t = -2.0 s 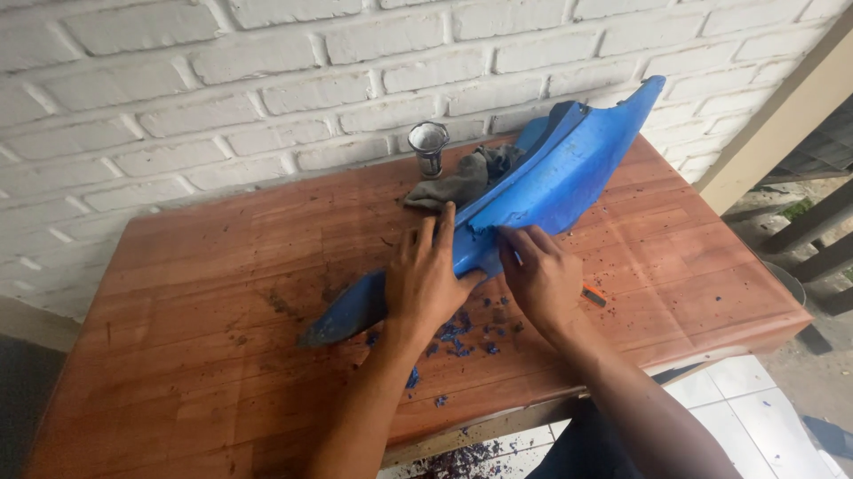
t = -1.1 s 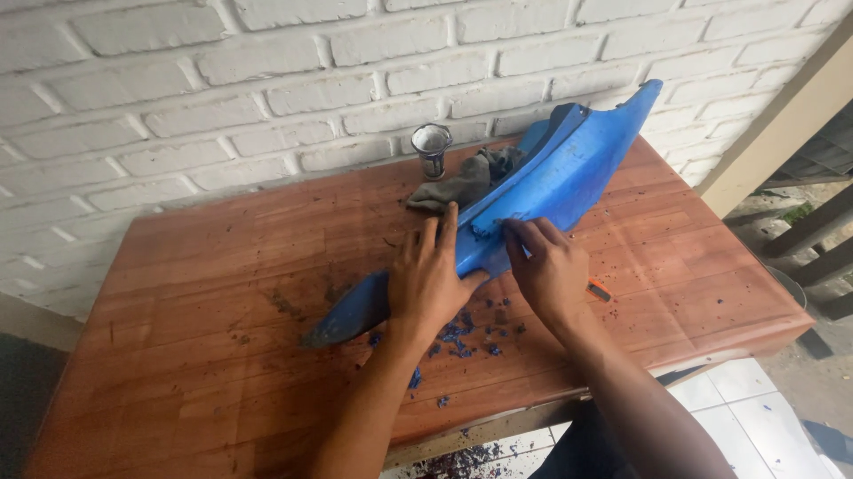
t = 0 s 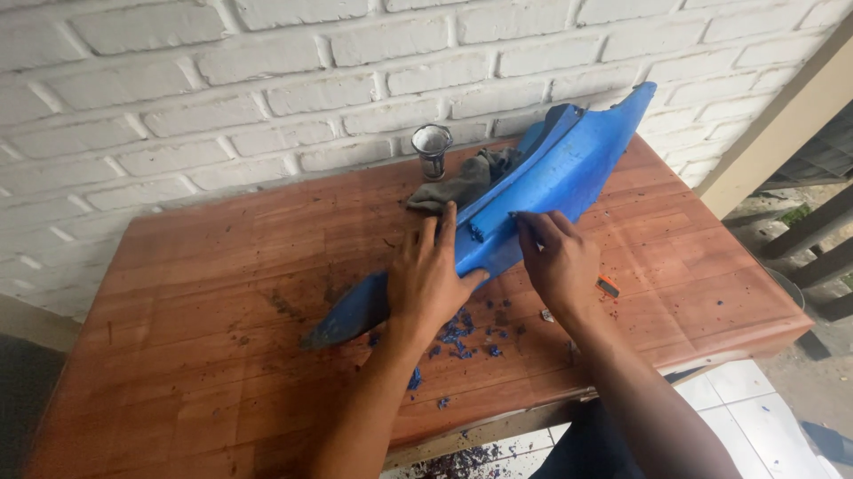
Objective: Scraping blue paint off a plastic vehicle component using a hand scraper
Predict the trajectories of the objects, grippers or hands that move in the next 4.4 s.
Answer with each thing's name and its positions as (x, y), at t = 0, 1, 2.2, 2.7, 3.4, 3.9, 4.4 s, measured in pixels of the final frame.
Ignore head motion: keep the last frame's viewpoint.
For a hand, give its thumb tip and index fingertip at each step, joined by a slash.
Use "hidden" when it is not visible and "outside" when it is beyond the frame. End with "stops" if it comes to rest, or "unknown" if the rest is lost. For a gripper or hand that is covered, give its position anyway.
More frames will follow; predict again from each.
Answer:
small metal scraper blade: (513, 216) (525, 210) (521, 209) (486, 237) (520, 203) (518, 201) (513, 208)
right hand: (524, 222)/(522, 221) (534, 212)/(533, 212) (530, 213)/(530, 213) (490, 243)/(491, 243) (528, 209)/(527, 210) (525, 206)/(526, 206) (521, 212)/(522, 214)

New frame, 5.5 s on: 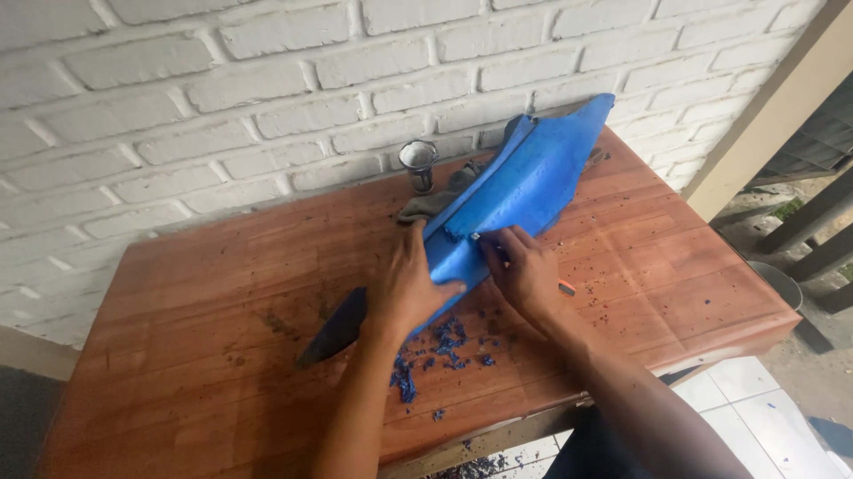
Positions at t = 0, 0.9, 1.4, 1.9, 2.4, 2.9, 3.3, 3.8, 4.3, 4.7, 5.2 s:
small metal scraper blade: (476, 237) (482, 243) (453, 271) (481, 239) (444, 273) (480, 235) (440, 274) (449, 267) (426, 287) (460, 262) (427, 287)
left hand: (467, 292)/(420, 222) (458, 296)/(431, 216) (458, 294)/(427, 216) (448, 301)/(422, 218) (458, 298)/(420, 221) (442, 304)/(415, 224) (447, 304)/(412, 223) (428, 315)/(413, 228) (413, 308)/(413, 229) (424, 310)/(412, 227) (425, 307)/(413, 225)
right hand: (482, 244)/(488, 243) (489, 244)/(491, 249) (455, 276)/(463, 280) (488, 242)/(490, 245) (445, 286)/(454, 287) (487, 242)/(490, 243) (445, 285)/(450, 286) (456, 271)/(460, 272) (430, 295)/(435, 294) (467, 265)/(471, 264) (427, 293)/(436, 292)

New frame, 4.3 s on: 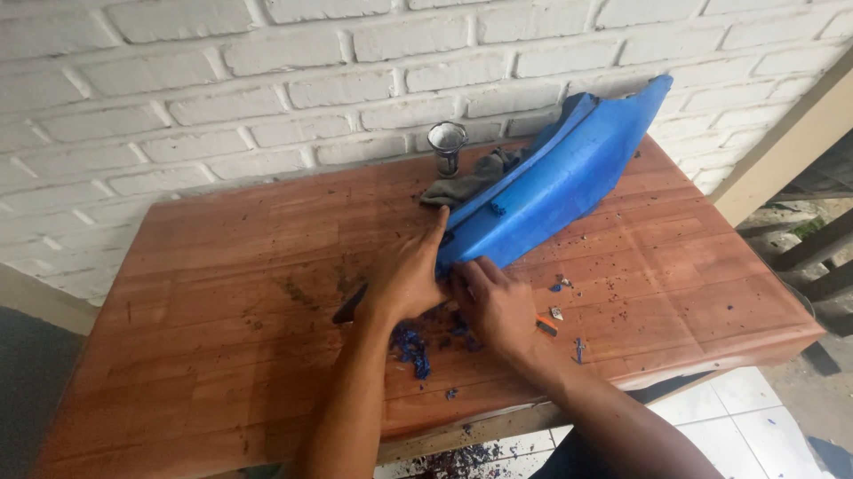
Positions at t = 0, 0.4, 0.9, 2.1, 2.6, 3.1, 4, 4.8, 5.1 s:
blue plastic vehicle panel: (528, 205) (529, 206) (529, 206) (537, 209) (537, 207) (543, 197) (543, 199) stops
small metal scraper blade: (450, 269) (487, 246) (453, 268) (502, 264) (502, 267) (536, 209) (506, 221) (477, 242) (483, 239)
left hand: (437, 287)/(443, 209) (448, 290)/(443, 207) (450, 288)/(445, 205) (471, 283)/(460, 203) (470, 282)/(454, 202) (480, 290)/(466, 205) (480, 290)/(467, 209) (476, 289)/(463, 214) (478, 288)/(458, 208)
right hand: (454, 277)/(460, 276) (493, 250)/(497, 249) (452, 274)/(462, 274) (513, 278)/(511, 267) (507, 288)/(512, 273) (547, 212)/(544, 205) (512, 227)/(512, 223) (485, 257)/(483, 255) (487, 246)/(485, 240)

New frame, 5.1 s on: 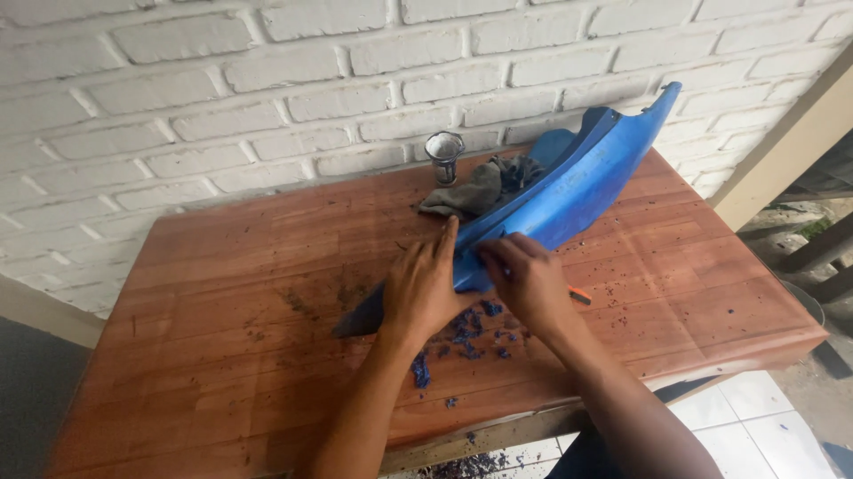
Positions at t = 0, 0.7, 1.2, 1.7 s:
small metal scraper blade: (477, 247) (505, 225) (487, 238) (469, 256)
right hand: (481, 254)/(479, 248) (515, 231)/(509, 227) (498, 246)/(493, 244) (491, 281)/(472, 263)

